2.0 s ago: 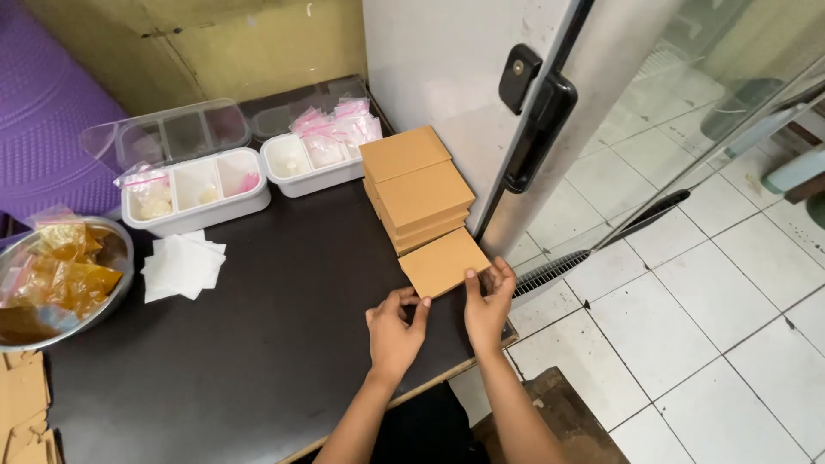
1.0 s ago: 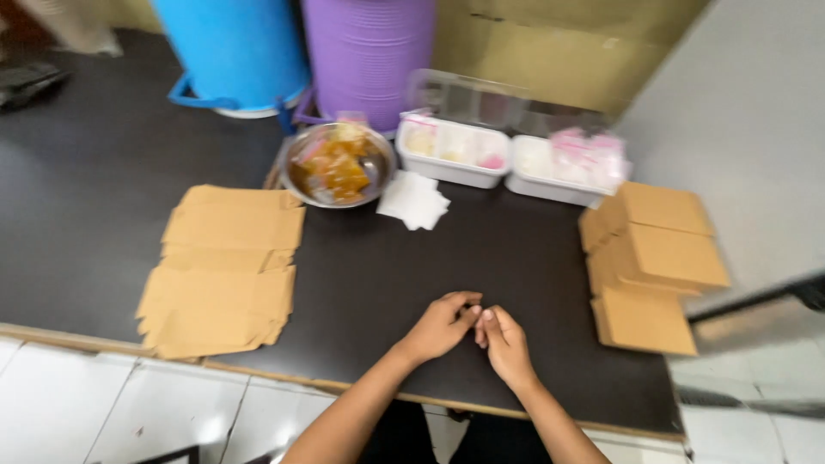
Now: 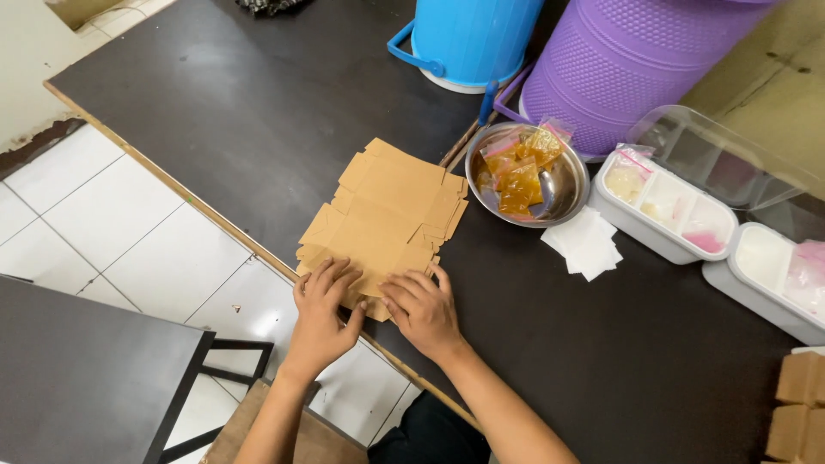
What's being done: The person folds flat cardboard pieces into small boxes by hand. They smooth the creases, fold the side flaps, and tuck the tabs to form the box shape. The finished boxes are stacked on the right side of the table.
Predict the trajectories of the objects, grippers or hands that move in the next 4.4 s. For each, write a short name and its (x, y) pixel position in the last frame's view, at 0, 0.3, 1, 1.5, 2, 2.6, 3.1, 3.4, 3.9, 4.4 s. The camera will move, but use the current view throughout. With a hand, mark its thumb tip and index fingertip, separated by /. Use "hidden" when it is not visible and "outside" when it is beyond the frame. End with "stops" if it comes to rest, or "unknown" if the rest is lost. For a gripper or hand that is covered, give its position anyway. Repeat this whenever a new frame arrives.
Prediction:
die-cut cardboard box blank: (383, 228) (383, 228) (383, 228) (385, 230) (386, 228) (394, 227) (403, 227) (418, 236) (598, 363) (593, 394)
left hand: (366, 305)/(362, 276) (354, 298)/(358, 277) (357, 304)/(352, 282) (360, 305)/(349, 273) (343, 301)/(343, 272) (357, 288)/(308, 257) (355, 290)/(289, 272) (391, 311)/(357, 268) (440, 298)/(454, 276) (614, 320)/(612, 300)
right hand: (380, 298)/(380, 290) (379, 308)/(378, 301) (383, 311)/(382, 289) (386, 316)/(375, 290) (393, 306)/(393, 308) (428, 293)/(399, 283) (433, 290)/(413, 283) (476, 295)/(478, 281) (729, 351)/(745, 314) (689, 370)/(743, 348)

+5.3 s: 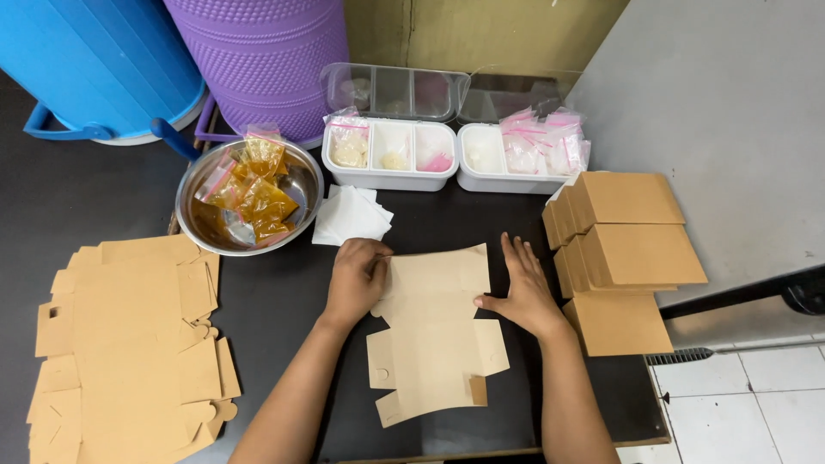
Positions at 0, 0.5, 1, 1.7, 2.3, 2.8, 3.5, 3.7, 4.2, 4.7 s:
die-cut cardboard box blank: (434, 331) (435, 336) (430, 338) (431, 338) (430, 339) (429, 338) (428, 338) (428, 340) (431, 335) (432, 310)
left hand: (383, 259)/(392, 255) (394, 281)/(407, 279) (430, 303)/(424, 270) (430, 292)/(414, 260) (420, 293)/(414, 266) (421, 299)/(420, 268) (425, 297)/(417, 260) (424, 296)/(418, 265) (432, 304)/(433, 285) (444, 324)/(445, 290)
right hand: (474, 304)/(504, 235) (470, 313)/(429, 280) (435, 298)/(427, 266) (432, 293)/(439, 263) (439, 297)/(441, 273) (438, 299)/(425, 273) (429, 296)/(425, 267) (430, 296)/(426, 270) (460, 264)/(453, 256) (459, 275)/(457, 273)

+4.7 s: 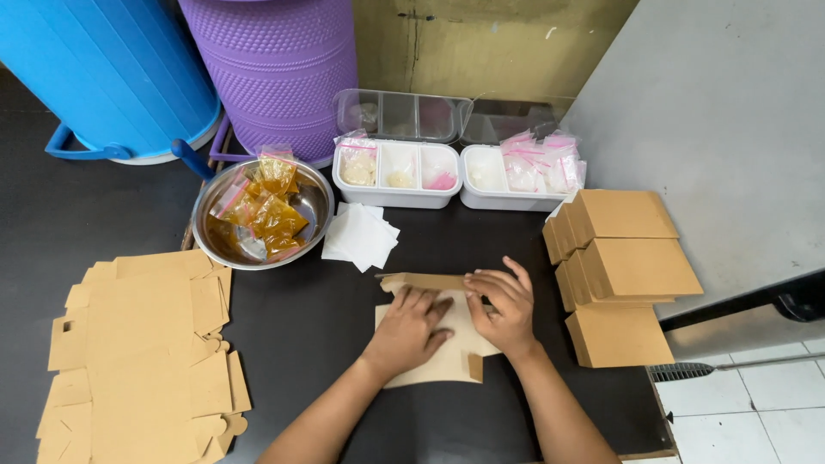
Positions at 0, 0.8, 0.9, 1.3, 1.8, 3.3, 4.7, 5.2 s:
die-cut cardboard box blank: (438, 322) (435, 325) (436, 324) (437, 323) (437, 324) (433, 321) (437, 303) (426, 321)
left hand: (450, 336)/(450, 303) (427, 314)/(430, 285) (428, 316)/(429, 285) (432, 315)/(427, 282) (431, 311)/(413, 279) (465, 371)/(436, 372) (446, 358)/(451, 340) (472, 354)/(453, 322)
right hand: (465, 287)/(463, 285) (444, 310)/(440, 296) (440, 316)/(433, 282) (438, 317)/(427, 281) (444, 310)/(461, 279) (458, 340)/(455, 283) (494, 265)/(509, 293) (479, 289)/(473, 282)

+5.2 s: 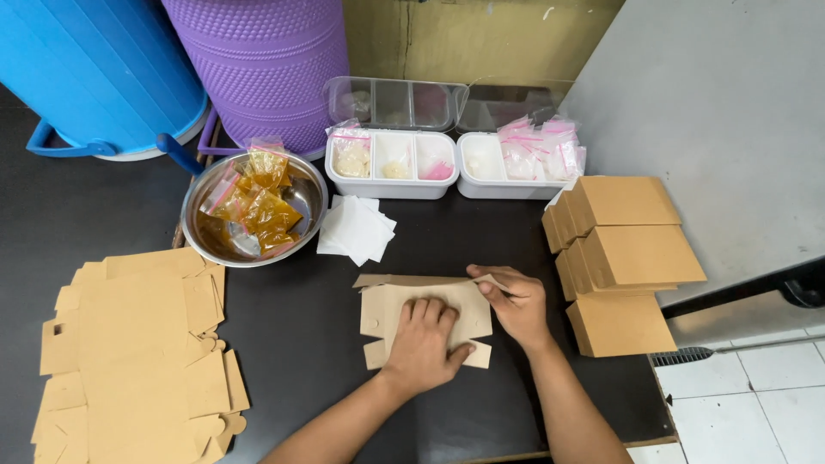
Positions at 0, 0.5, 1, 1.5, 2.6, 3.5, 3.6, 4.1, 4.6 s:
die-cut cardboard box blank: (425, 316) (425, 316) (427, 319) (427, 327) (431, 326) (437, 341) (441, 341) (397, 317) (393, 317)
left hand: (473, 348)/(453, 316) (491, 405)/(498, 363) (444, 327)/(432, 336) (415, 313)/(411, 282) (409, 306)/(391, 278) (425, 321)/(417, 291) (422, 302)/(426, 294) (409, 283)/(415, 268) (408, 287)/(417, 275)
right hand: (480, 283)/(473, 275) (480, 339)/(470, 334) (437, 318)/(437, 288) (441, 323)/(416, 289) (444, 316)/(456, 275) (493, 261)/(488, 248) (507, 254)/(490, 261) (463, 366)/(439, 280) (446, 364)/(437, 274)

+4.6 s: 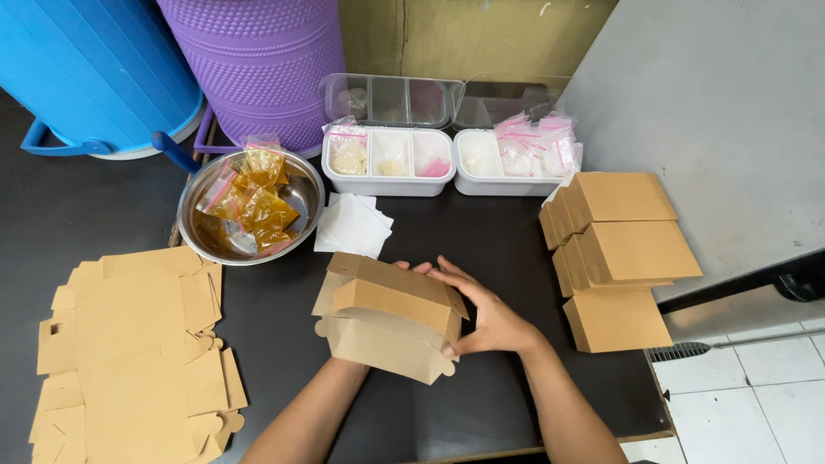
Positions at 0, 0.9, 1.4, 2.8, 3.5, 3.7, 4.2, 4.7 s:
die-cut cardboard box blank: (391, 316) (431, 341) stops
left hand: (405, 285)/(414, 273) (400, 281)/(399, 272) (378, 278)/(394, 279) (421, 308)/(414, 275) (399, 301)/(385, 272) (395, 295)/(390, 260) (410, 271)/(407, 264) (403, 266)/(401, 270)
right hand: (443, 362)/(434, 272) (476, 268)/(480, 248) (476, 278)/(465, 281) (427, 311)/(426, 279) (469, 289)/(464, 281) (465, 300)/(468, 261) (481, 262)/(485, 258) (487, 254)/(472, 244)

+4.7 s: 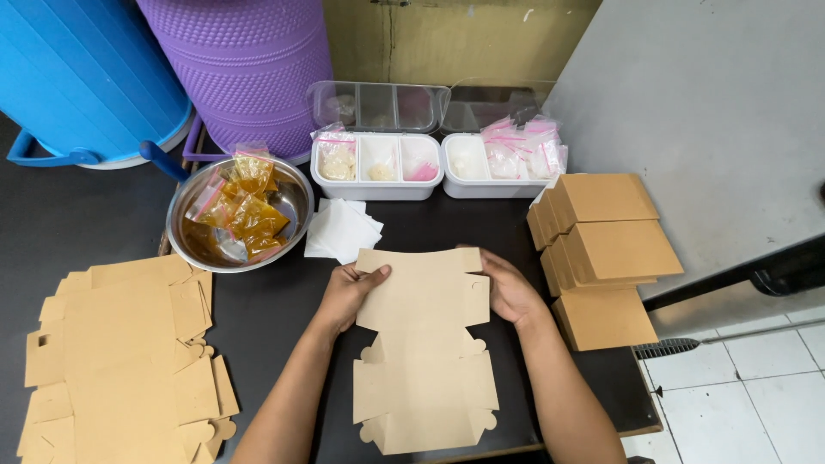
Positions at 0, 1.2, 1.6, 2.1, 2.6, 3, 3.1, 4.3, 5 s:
die-cut cardboard box blank: (424, 348) (426, 339) (424, 334) (425, 330) (422, 327) (420, 303) (422, 299) (420, 290) (404, 266)
left hand: (393, 269)/(391, 274) (386, 265)/(384, 273) (386, 257)/(385, 265) (395, 261)/(389, 266) (390, 259)/(383, 266) (389, 260)/(385, 259) (392, 269)/(389, 268) (393, 255)/(390, 259) (366, 244)/(367, 248)
right hand: (475, 255)/(460, 246) (476, 245)/(461, 250) (463, 269)/(455, 266) (451, 278)/(458, 285) (451, 297)/(460, 298) (457, 285)/(464, 285) (457, 282)/(463, 282) (452, 299)/(454, 286) (473, 265)/(461, 268)

